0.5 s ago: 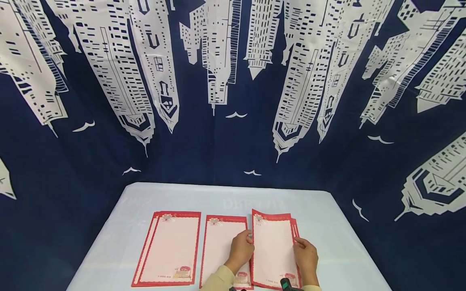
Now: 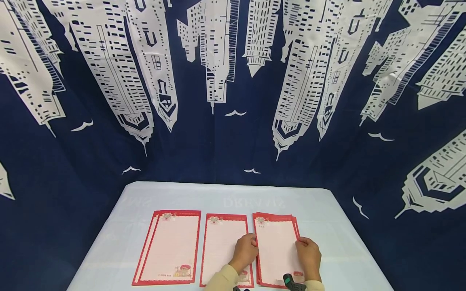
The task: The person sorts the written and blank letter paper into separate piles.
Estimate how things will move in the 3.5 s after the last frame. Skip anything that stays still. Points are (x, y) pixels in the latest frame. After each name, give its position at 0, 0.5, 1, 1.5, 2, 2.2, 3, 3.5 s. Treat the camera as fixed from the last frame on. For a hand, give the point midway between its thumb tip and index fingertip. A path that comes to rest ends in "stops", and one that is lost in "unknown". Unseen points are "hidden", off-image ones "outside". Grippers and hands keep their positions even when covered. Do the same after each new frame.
blank red-bordered letter paper: (226, 248) (226, 248) (226, 248) (226, 248) (227, 251) (227, 252) (225, 249) (208, 243)
left hand: (261, 243) (259, 242) (238, 237) (215, 236) (212, 236) (210, 236) (208, 234) (191, 229)
right hand: (304, 241) (302, 239) (274, 236) (256, 236) (254, 236) (254, 236) (248, 229) (232, 223)

